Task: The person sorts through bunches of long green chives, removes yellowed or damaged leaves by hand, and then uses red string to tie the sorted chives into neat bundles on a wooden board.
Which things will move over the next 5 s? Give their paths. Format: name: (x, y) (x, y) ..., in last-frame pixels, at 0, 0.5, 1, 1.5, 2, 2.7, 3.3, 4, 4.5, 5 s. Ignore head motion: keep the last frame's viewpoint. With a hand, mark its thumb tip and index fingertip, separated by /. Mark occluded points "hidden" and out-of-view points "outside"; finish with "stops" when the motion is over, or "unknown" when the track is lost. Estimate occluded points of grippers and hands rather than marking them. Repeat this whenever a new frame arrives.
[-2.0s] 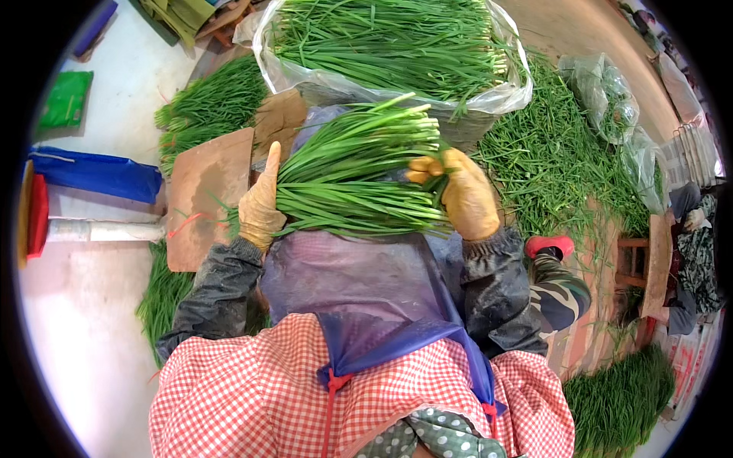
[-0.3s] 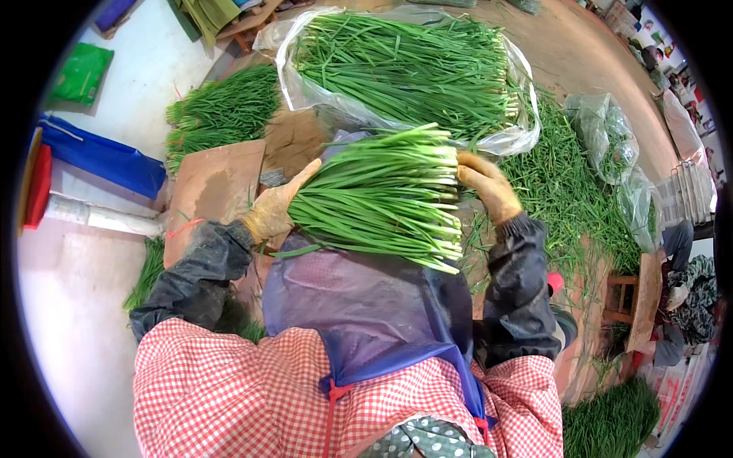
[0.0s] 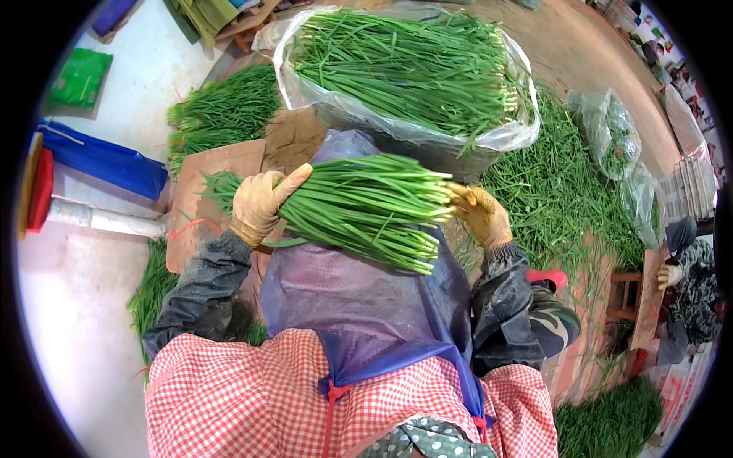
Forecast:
bunch of green chives: (355, 208) (359, 210) (367, 220) (362, 197) (364, 192) (370, 185) (370, 177) (427, 181) (359, 191) (339, 197)
left hand: (288, 190)/(311, 164) (289, 198)/(314, 174) (297, 198)/(316, 171) (298, 204)/(302, 166) (299, 205)/(303, 167) (311, 209)/(312, 167) (306, 216)/(301, 172) (317, 170)/(340, 160) (280, 230)/(278, 244) (257, 248)/(264, 257)
right hand: (482, 195)/(468, 196) (417, 198)/(423, 188) (491, 169)/(496, 176) (512, 163)/(501, 170) (507, 191)/(515, 180) (496, 209)/(494, 207) (481, 196)/(471, 198) (575, 219)/(559, 217) (491, 211)/(489, 213) (464, 142)/(449, 145)

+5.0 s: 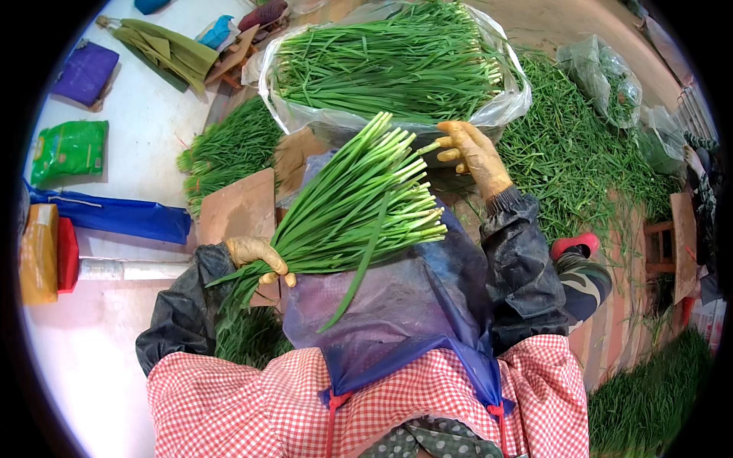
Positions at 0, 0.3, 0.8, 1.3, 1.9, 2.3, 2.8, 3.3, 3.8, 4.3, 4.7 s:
bunch of green chives: (349, 208) (357, 215) (386, 210) (373, 201) (373, 200) (366, 199) (364, 198) (364, 194) (347, 195) stops
left hand: (282, 271)/(290, 278) (282, 262)/(291, 267) (296, 242)/(306, 245) (296, 243)/(305, 249) (300, 245)/(309, 252) (298, 250)/(308, 255) (299, 251)/(311, 254) (299, 255)/(310, 260) (311, 265)/(323, 262) (308, 267)/(323, 259) (293, 266)/(309, 259)
right hand: (454, 127)/(442, 133) (425, 164)/(419, 167) (525, 188)/(529, 191) (443, 180)/(435, 185) (427, 179)/(421, 175) (413, 170)/(407, 162) (410, 176)/(411, 176) (471, 133)/(465, 139) (422, 189)/(441, 184) (398, 192)/(423, 178) (425, 172)/(413, 180)

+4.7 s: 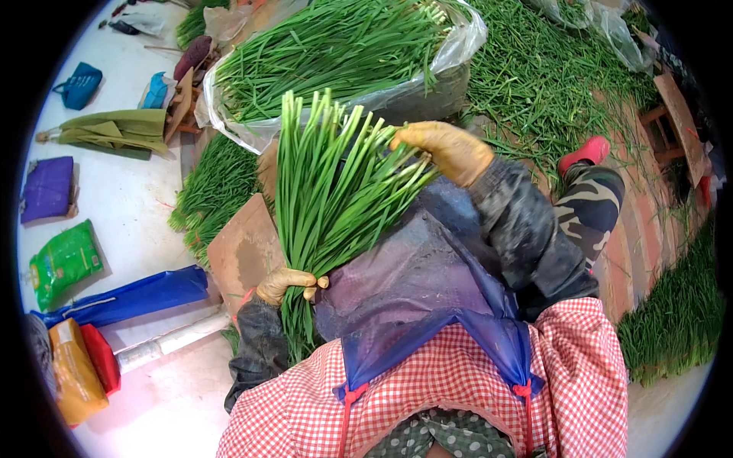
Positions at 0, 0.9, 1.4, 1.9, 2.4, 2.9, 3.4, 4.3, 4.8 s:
bunch of green chives: (334, 192) (337, 189) (326, 197) (303, 204) (308, 204) (314, 206) (326, 194) (334, 200) (339, 202)
left hand: (312, 281)/(325, 268) (309, 280)/(319, 275) (306, 278)/(314, 286) (305, 277)/(310, 291) (307, 279)/(312, 290) (312, 278)/(320, 290) (309, 274)/(317, 286) (328, 276)/(335, 282) (330, 278)/(338, 282)
right hand: (405, 136)/(395, 148) (422, 98)/(424, 103) (405, 52)/(393, 69) (442, 140)/(444, 139) (436, 101)/(425, 108) (367, 137)/(359, 141) (477, 113)/(480, 109) (433, 91)/(438, 90) (411, 154)/(405, 157)

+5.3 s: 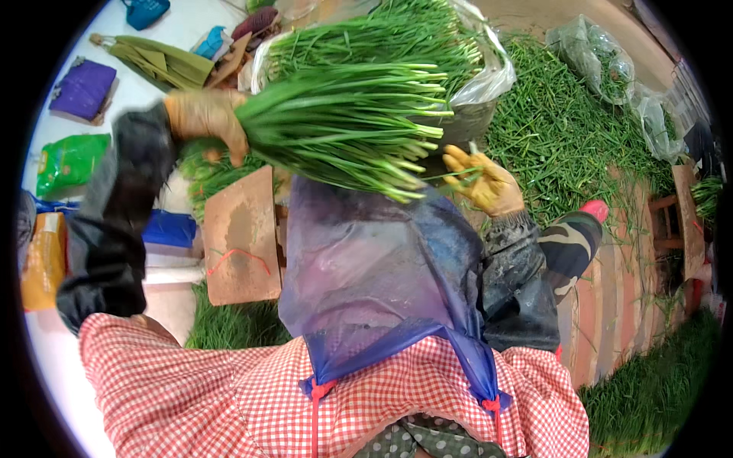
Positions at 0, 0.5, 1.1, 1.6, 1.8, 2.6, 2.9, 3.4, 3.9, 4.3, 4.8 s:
bunch of green chives: (332, 124) (396, 99) (347, 238) (358, 227) (346, 209) (338, 224) (341, 225) (363, 212) (576, 135) (559, 143) (589, 139)
left hand: (236, 159)/(254, 145) (271, 141)/(291, 66) (250, 164)/(267, 142) (338, 189)/(357, 183) (306, 170)/(353, 179) (340, 224)/(381, 205) (330, 241)/(382, 213) (380, 164)/(390, 116) (515, 107)/(530, 71) (446, 188)/(464, 171) (440, 179)/(437, 171)
right hand: (480, 156)/(462, 152) (424, 133)/(382, 129) (415, 129)/(359, 133) (487, 153)/(438, 154) (481, 179)/(437, 181) (361, 153)/(359, 158) (367, 158)/(350, 154) (420, 112)/(410, 94) (622, 62)/(614, 37) (638, 78)/(635, 54) (637, 75)/(629, 57)

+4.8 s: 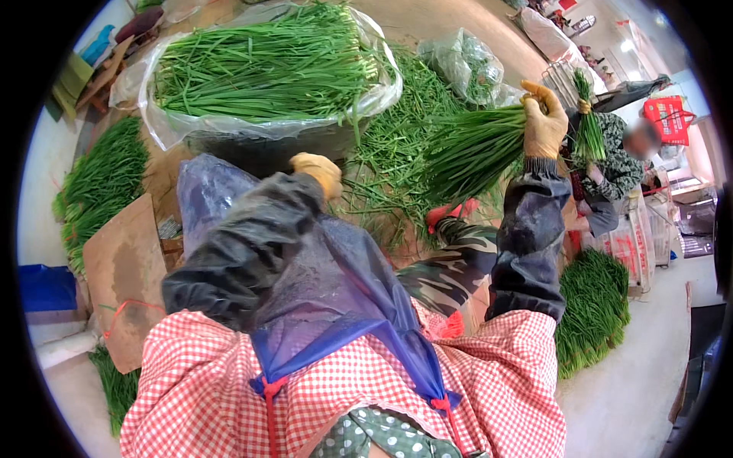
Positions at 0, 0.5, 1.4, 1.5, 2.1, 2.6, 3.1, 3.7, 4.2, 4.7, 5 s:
bunch of green chives: (479, 147) hidden (182, 266) (168, 267) (140, 403) (133, 337) (128, 321) (129, 312) (125, 316) stops
red string: (131, 302) (131, 302) (131, 302) (131, 302) (131, 302) (143, 299) (148, 301) (159, 291) stops

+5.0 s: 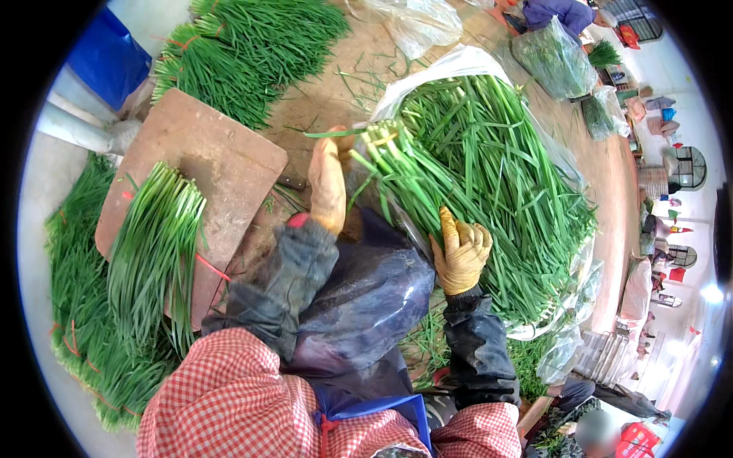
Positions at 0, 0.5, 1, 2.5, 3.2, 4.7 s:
bunch of green chives: (421, 189) (403, 209) (382, 214) (394, 217) (474, 245) outside
left hand: (333, 140)/(347, 130) (362, 165)/(367, 150) (347, 182)/(363, 169) (357, 198)/(372, 183) (466, 271)/(446, 189) outside/(568, 414)
right hand: (436, 237)/(445, 210) (456, 274)/(472, 255) (421, 191)/(444, 172) (379, 168)/(386, 158) (496, 256)/(504, 161) outside/(569, 450)

